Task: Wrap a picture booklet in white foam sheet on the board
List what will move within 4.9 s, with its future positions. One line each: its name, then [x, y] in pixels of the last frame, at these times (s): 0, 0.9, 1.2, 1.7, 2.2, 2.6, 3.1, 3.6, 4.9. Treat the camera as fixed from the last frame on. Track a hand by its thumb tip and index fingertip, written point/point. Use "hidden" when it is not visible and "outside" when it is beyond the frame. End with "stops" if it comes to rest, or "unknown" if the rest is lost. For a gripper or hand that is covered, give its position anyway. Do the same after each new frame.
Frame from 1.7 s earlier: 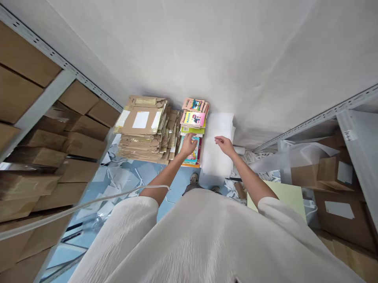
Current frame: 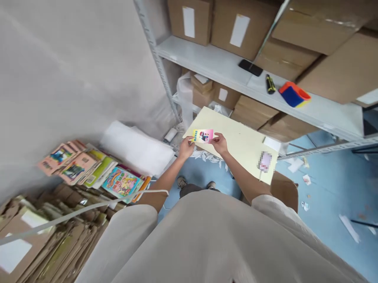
pink and yellow picture booklet: [203, 136] [231, 141] [229, 141] [228, 140] [230, 141] [229, 137] [224, 138] [225, 138] [218, 132]
left hand: [193, 144]/[194, 138] [222, 145]/[225, 142] [221, 143]/[224, 141] [224, 149]/[227, 146] [228, 147]/[230, 145] [227, 142]/[228, 142] [218, 140]/[220, 139] [220, 145]/[222, 142] [209, 145]/[216, 142]
right hand: [210, 140]/[213, 134] [231, 151]/[233, 150] [229, 151]/[229, 151] [230, 148]/[229, 143] [232, 145]/[232, 145] [234, 137]/[228, 141] [230, 144]/[227, 145] [229, 140]/[227, 142] [219, 147]/[217, 141]

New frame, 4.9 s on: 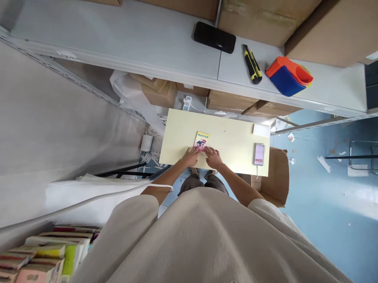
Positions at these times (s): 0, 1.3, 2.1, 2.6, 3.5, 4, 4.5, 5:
pink and yellow picture booklet: [201, 141] [177, 122] [179, 123] stops
orange and blue tape dispenser: [289, 76] [289, 76] [283, 78] [286, 80] [245, 147] [242, 146] [246, 144] [248, 151]
left hand: [196, 160]/[202, 151] [179, 139]/[184, 131] [208, 145]/[213, 141] [211, 150]/[215, 146] [216, 155]/[219, 153] [213, 155]/[216, 152] [211, 155]/[214, 150] [187, 178]/[189, 170]
right hand: [208, 159]/[203, 150] [197, 138]/[194, 128] [285, 89]/[291, 75] [284, 90]/[285, 86] [241, 153]/[242, 151] [239, 154]/[241, 152] [244, 147]/[241, 146] [212, 153]/[209, 154]

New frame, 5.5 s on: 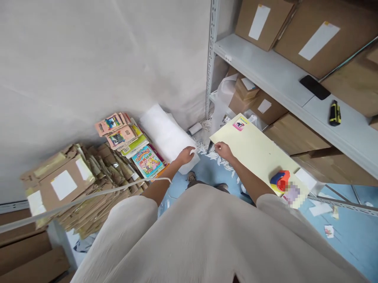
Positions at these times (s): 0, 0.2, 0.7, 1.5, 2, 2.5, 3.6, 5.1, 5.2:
pink and yellow picture booklet: [239, 124] [239, 124] [239, 124] [239, 124] [239, 124] [239, 124] [239, 124] [247, 150] [247, 152]
white foam sheet: [168, 137] [168, 137] [167, 136] [169, 135] [210, 137] [234, 147] [237, 143] stops
left hand: [193, 153]/[196, 149] [183, 153]/[186, 149] [175, 155]/[179, 151] [181, 151]/[184, 146] [210, 151]/[213, 147] [227, 156]/[230, 150] [232, 133]/[232, 132] [242, 153]/[241, 151] [241, 154]/[240, 152]
right hand: [216, 147]/[214, 148] [205, 147]/[202, 148] [192, 146]/[193, 143] [198, 140]/[198, 141] [236, 148]/[233, 149] [258, 156]/[255, 156] [243, 161]/[245, 155] [251, 166]/[252, 163] [251, 168]/[252, 165]

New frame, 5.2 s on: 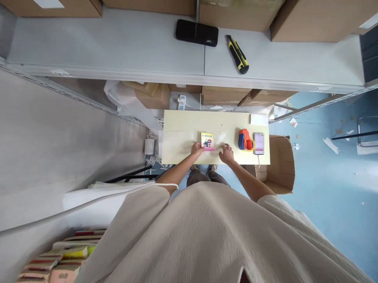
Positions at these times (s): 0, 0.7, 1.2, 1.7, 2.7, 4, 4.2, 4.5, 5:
left hand: [205, 148]/[203, 147] [207, 150]/[205, 148] [205, 154]/[210, 147] [203, 154]/[210, 147] [205, 151]/[208, 147] [197, 147]/[197, 144] [197, 148]/[196, 144] [201, 151]/[199, 145] [197, 144]/[198, 146]
right hand: [221, 152]/[220, 146] [221, 153]/[220, 147] [223, 150]/[226, 146] [220, 147]/[220, 148] [216, 149]/[214, 143] [209, 147]/[209, 145] [210, 147]/[210, 144] [209, 145]/[210, 145] [206, 144]/[207, 147]

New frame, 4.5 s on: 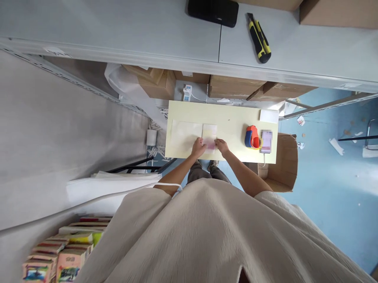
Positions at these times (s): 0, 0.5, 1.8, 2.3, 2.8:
pink and yellow picture booklet: [209, 141] [208, 143] [192, 141] [191, 141] [187, 135]
white foam sheet: [196, 137] [199, 137] [192, 138] [190, 138] [188, 131]
left hand: [205, 146]/[204, 140] [201, 138]/[203, 141] [180, 139]/[182, 139] [184, 141]/[184, 138] [183, 135]/[183, 131]
right hand: [214, 140]/[214, 141] [211, 139]/[211, 143] [199, 140]/[199, 142] [196, 142]/[197, 141] [191, 134]/[192, 134]

